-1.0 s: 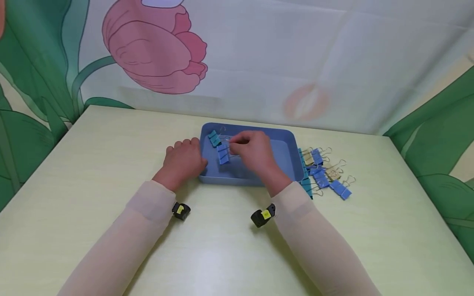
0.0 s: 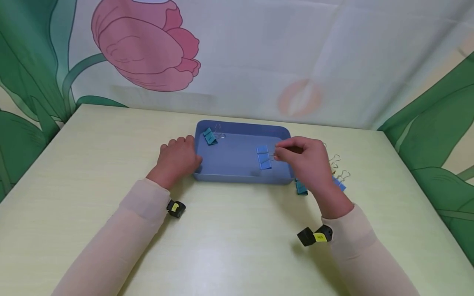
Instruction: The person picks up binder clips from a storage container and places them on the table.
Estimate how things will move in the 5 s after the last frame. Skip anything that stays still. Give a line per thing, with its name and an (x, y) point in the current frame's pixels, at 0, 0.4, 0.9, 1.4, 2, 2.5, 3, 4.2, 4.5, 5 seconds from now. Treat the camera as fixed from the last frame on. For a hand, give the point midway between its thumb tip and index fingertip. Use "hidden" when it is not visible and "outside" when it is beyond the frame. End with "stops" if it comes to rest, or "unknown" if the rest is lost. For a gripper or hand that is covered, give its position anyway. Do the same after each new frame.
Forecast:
blue binder clip: (264, 157) (283, 164) (308, 171) (325, 178) (323, 186) (317, 191) stops
right hand: (266, 148) (285, 155) (308, 163) (323, 170) (320, 175) (314, 177) (313, 177) (316, 165) (311, 155) (293, 145)

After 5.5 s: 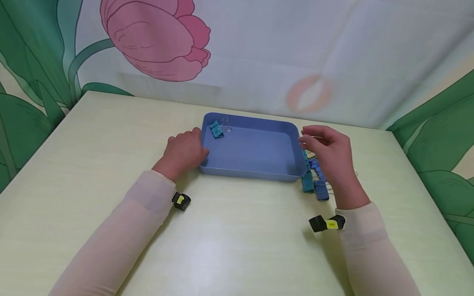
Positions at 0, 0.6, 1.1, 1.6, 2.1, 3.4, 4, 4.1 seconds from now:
right hand: (291, 134) (279, 128) (270, 122) (255, 117) (243, 115) (224, 118) (218, 124) (217, 125)

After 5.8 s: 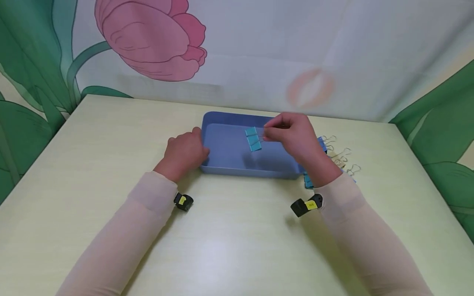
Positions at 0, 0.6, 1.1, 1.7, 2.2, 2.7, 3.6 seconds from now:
teal binder clip: (253, 139) (282, 148) (306, 157) (330, 165) (346, 170) (356, 178) (343, 186)
right hand: (257, 132) (285, 141) (308, 149) (330, 157) (345, 162) (354, 169) (341, 176)

